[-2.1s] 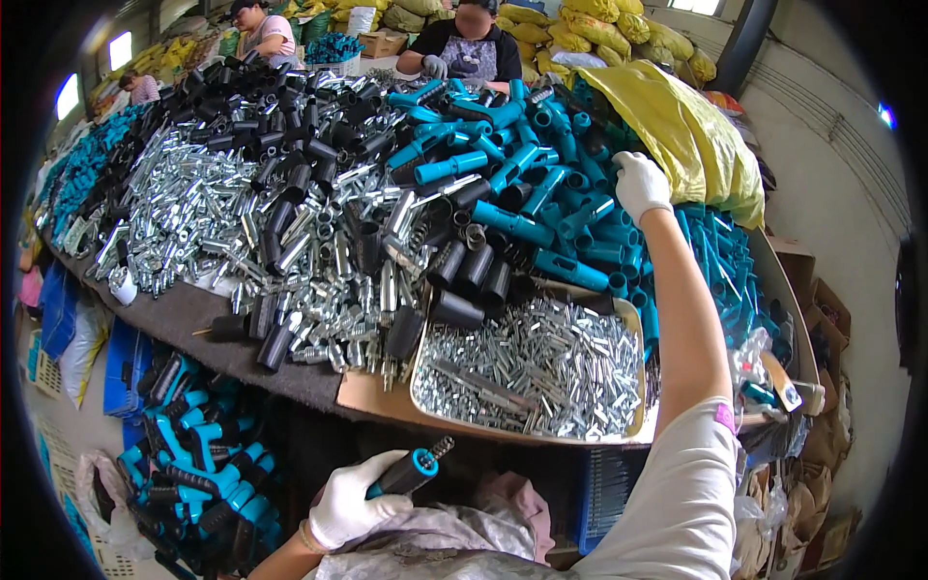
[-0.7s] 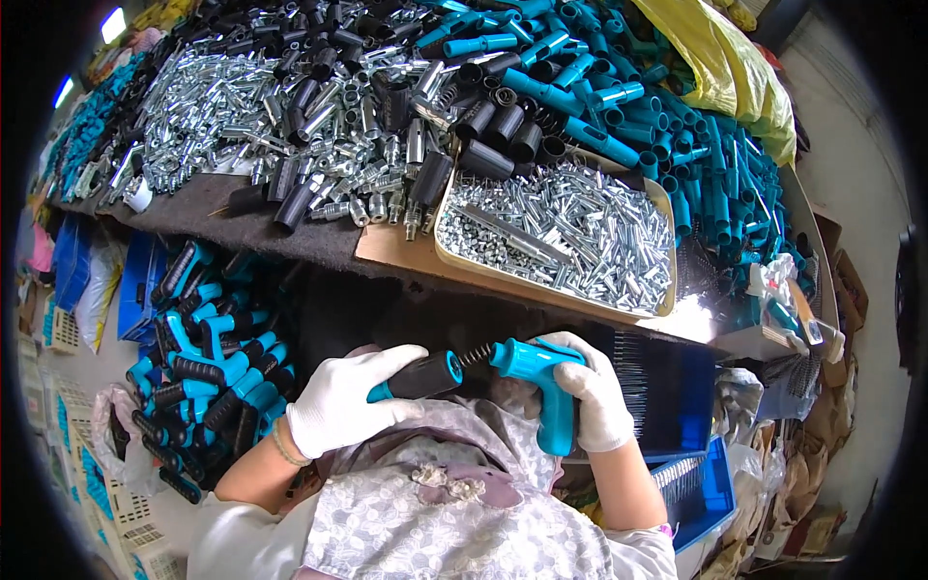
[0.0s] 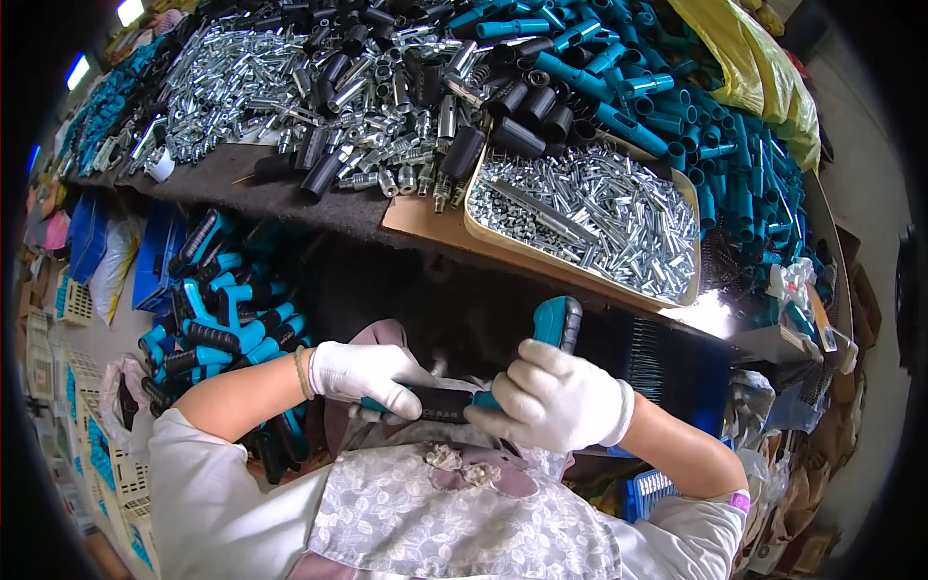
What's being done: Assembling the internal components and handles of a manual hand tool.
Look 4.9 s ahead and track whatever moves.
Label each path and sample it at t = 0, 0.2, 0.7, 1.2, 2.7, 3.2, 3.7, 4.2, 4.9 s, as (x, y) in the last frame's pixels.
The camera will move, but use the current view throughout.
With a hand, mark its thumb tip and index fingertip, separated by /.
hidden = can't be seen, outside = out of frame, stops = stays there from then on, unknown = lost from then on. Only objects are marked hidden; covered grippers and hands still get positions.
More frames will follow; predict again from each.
black and teal tool barrel: (432, 405) (436, 387) (408, 339) (402, 399) (463, 344) (450, 334) (459, 357) (466, 362) (472, 362)
teal pistol-grip handle: (551, 333) (515, 396) (509, 331) (501, 396) (487, 418) (531, 364) (547, 372) (557, 375) (571, 372)
silver metal nozzle: hidden hidden hidden hidden hidden (386, 274) (399, 329) (407, 336) (400, 325)
left hand: (421, 418)/(439, 399) (428, 417)/(444, 371) (412, 369)/(407, 338) (400, 403)/(404, 386) (370, 191)/(371, 174) (379, 279)/(388, 263) (394, 338)/(407, 324) (398, 351)/(421, 346) (390, 345)/(407, 334)
right hand: (523, 418)/(480, 416) (502, 411)/(488, 368) (589, 340)/(546, 310) (550, 311)/(514, 295) (452, 374)/(449, 350) (443, 359)/(446, 300) (445, 376)/(446, 336) (449, 378)/(454, 346) (456, 375)/(461, 341)

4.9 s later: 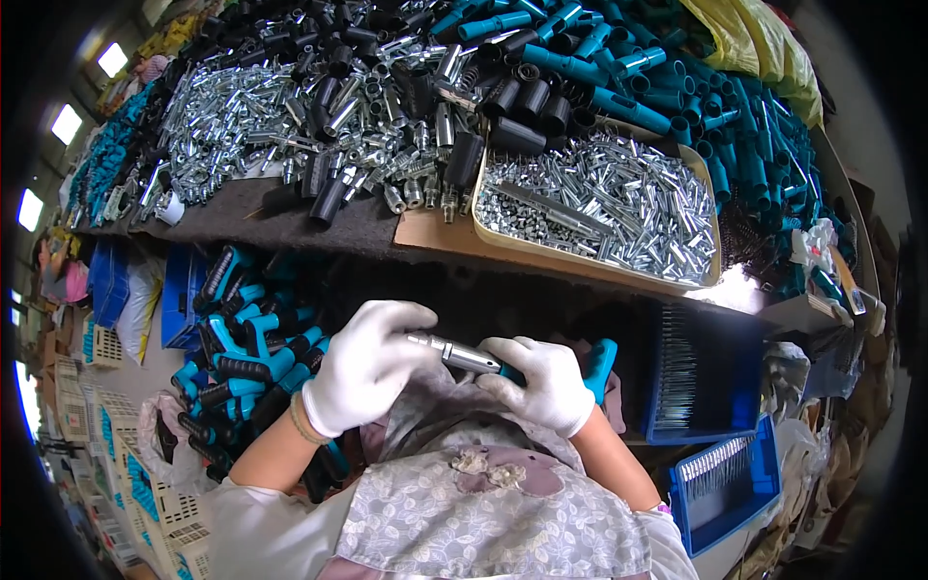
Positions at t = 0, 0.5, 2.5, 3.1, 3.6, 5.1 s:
black and teal tool barrel: (499, 368) (510, 353) hidden (292, 293) (263, 326) hidden
teal pistol-grip handle: (599, 368) (430, 388) hidden (221, 316) (214, 333) hidden
silver metal nozzle: (422, 341) (607, 295) hidden hidden hidden hidden
left hand: (415, 361)/(430, 349) (445, 411)/(457, 337) (502, 359)/(498, 354) (235, 345)/(212, 299) (218, 355)/(201, 320) (270, 159)/(269, 153)
right hand: (484, 382)/(487, 348) (561, 335)/(539, 313) (498, 315)/(499, 309) (533, 332)/(524, 330) (523, 337)/(514, 336) (422, 423)/(408, 407)

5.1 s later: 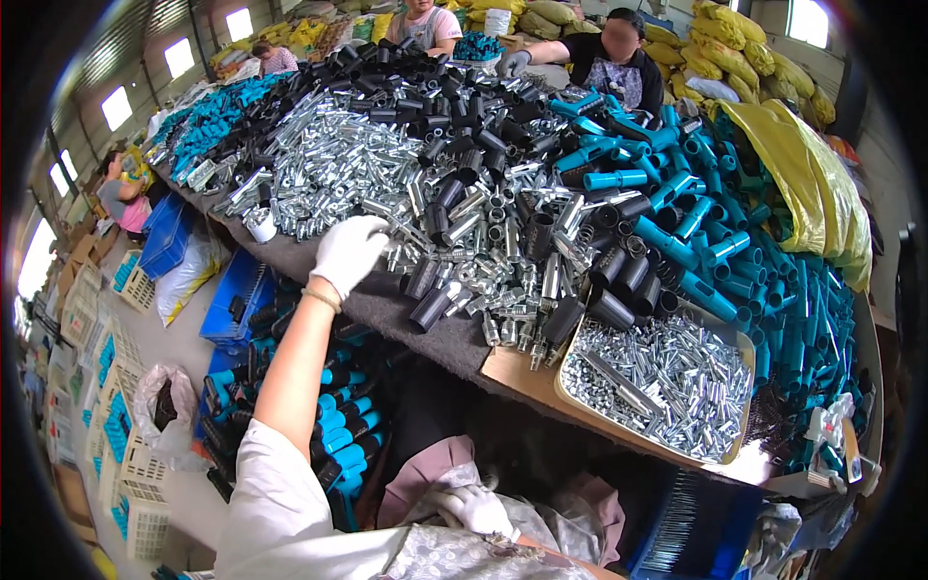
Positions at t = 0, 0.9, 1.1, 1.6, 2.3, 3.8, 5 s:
slotted steel cylinder: hidden hidden hidden hidden (508, 444) (508, 456) (528, 493)
left hand: (383, 236)/(382, 227) (381, 204)/(366, 192) (378, 209)/(360, 200) (396, 197)/(385, 197) (499, 439)/(513, 426) (507, 463)/(510, 437) (527, 513)/(549, 483)
right hand: (441, 513)/(433, 496) (459, 486)/(456, 472) (472, 472)/(471, 459) (444, 491)/(441, 476) (550, 472)/(525, 436) (608, 340)/(625, 331) (549, 506)/(563, 470)

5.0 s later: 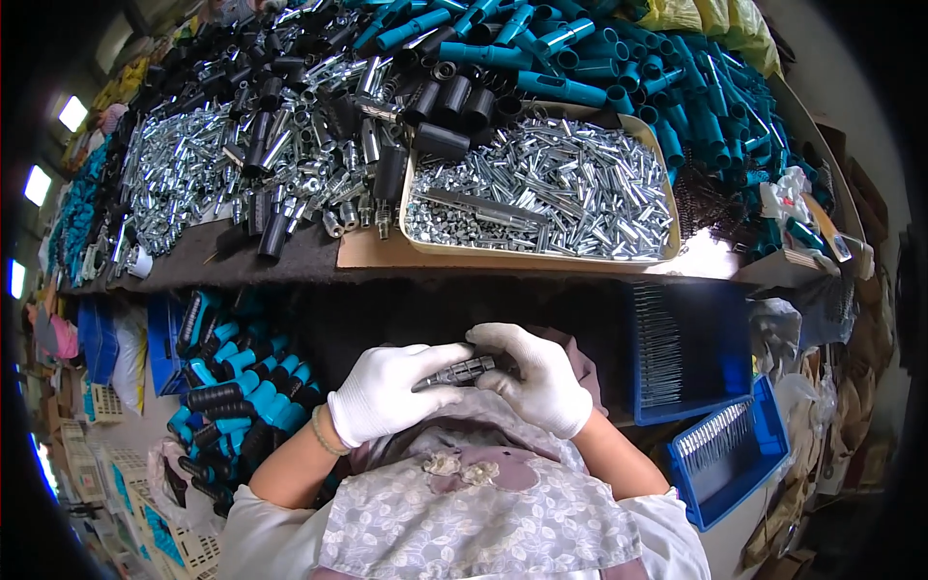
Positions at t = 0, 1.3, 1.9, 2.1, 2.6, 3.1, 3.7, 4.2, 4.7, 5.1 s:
slotted steel cylinder: (452, 374) (422, 354) (413, 321) (410, 319) (426, 321) (486, 219) (467, 224) stops
dark coil spring: hidden (456, 326) (438, 289) (434, 287) (457, 293) hidden hidden hidden hidden hidden
thin steel firing pin rod: hidden hidden (421, 363) (421, 364) (429, 365) (488, 324) (470, 314) (463, 315) (455, 323) (481, 306)
left hand: (457, 398)/(462, 355) (425, 374)/(419, 342) (409, 351)/(404, 314) (404, 348)/(401, 316) (419, 346)/(419, 313) (479, 240)/(486, 205) (458, 202)/(463, 200) (469, 210)/(469, 202) (466, 193)/(459, 193) (442, 197)/(445, 187)
right hand: (479, 380)/(472, 334) (513, 218)/(506, 206) (440, 388)/(439, 369) (456, 386)/(440, 370) (455, 391)/(432, 359) (486, 376)/(475, 346) (474, 361)/(458, 335) (472, 364)/(456, 337) (469, 371)/(451, 344) (486, 356)/(476, 325)

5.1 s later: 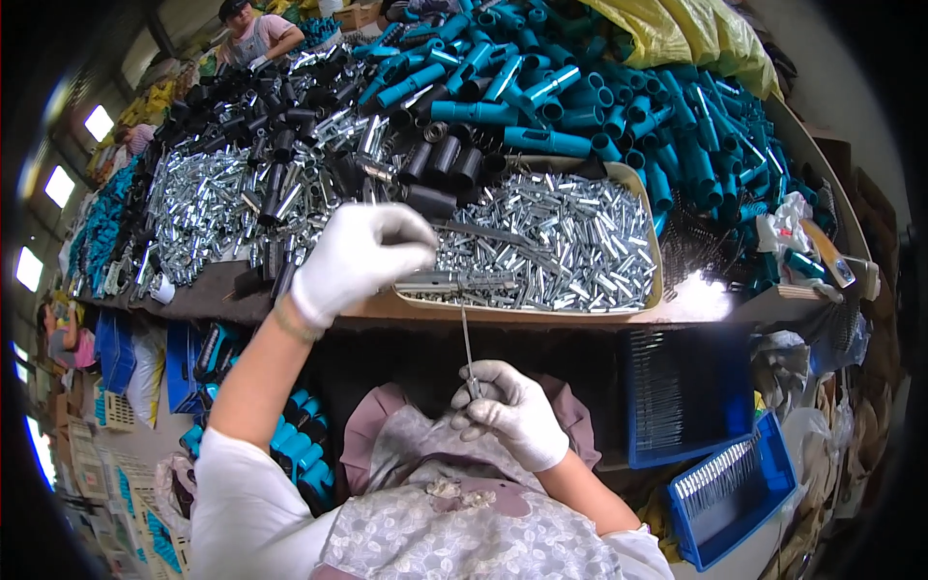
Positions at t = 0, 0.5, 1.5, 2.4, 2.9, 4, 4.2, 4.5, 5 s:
thin steel firing pin rod: (468, 355) (431, 365) (420, 378) (421, 402) (412, 398) (423, 402) stops
left hand: (426, 257)/(430, 247) (412, 398)/(417, 391) (427, 412)/(432, 404) (405, 390)/(410, 387) (398, 389)/(403, 384) (433, 403)/(430, 401) stops
right hand: (469, 402)/(465, 372) (438, 419)/(432, 388) (439, 417)/(435, 399) (441, 421)/(442, 401) (455, 410)/(431, 403) (463, 393)/(449, 407) (463, 394)/(449, 408) (463, 395)/(451, 408) (456, 399)/(446, 408)

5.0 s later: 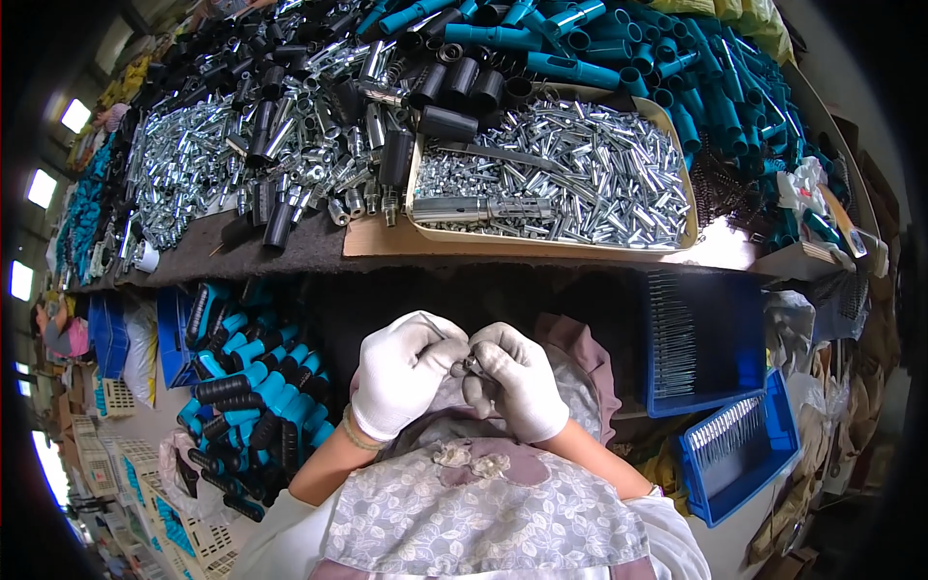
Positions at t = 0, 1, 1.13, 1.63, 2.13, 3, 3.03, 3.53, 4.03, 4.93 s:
slotted steel cylinder: (476, 209) (476, 209) (476, 209) (476, 209) (489, 213) (437, 355) (435, 356) (454, 375) (459, 389) (447, 358)
dark coil spring: hidden hidden hidden hidden hidden (482, 342) (479, 343) (504, 364) (503, 379) hidden
thin steel firing pin rod: (450, 345) (451, 336) (452, 335) (511, 302) (636, 268) (552, 315) (550, 324) (530, 357) (520, 374) (484, 340)
left hand: (461, 344)/(455, 347) (443, 322)/(443, 329) (443, 320)/(444, 324) (451, 226)/(461, 189) (475, 232)/(480, 199) (438, 377)/(433, 341) (437, 378)/(431, 343) (455, 394)/(458, 361) (460, 409)/(473, 371) (446, 377)/(446, 341)
right hand: (481, 344)/(468, 355) (468, 357)/(463, 342) (472, 356)/(469, 338) (546, 312)/(540, 309) (646, 272)/(630, 269) (579, 324)/(578, 319) (577, 332)/(576, 327) (528, 368)/(527, 355) (498, 393)/(509, 364) (502, 377)/(490, 339)

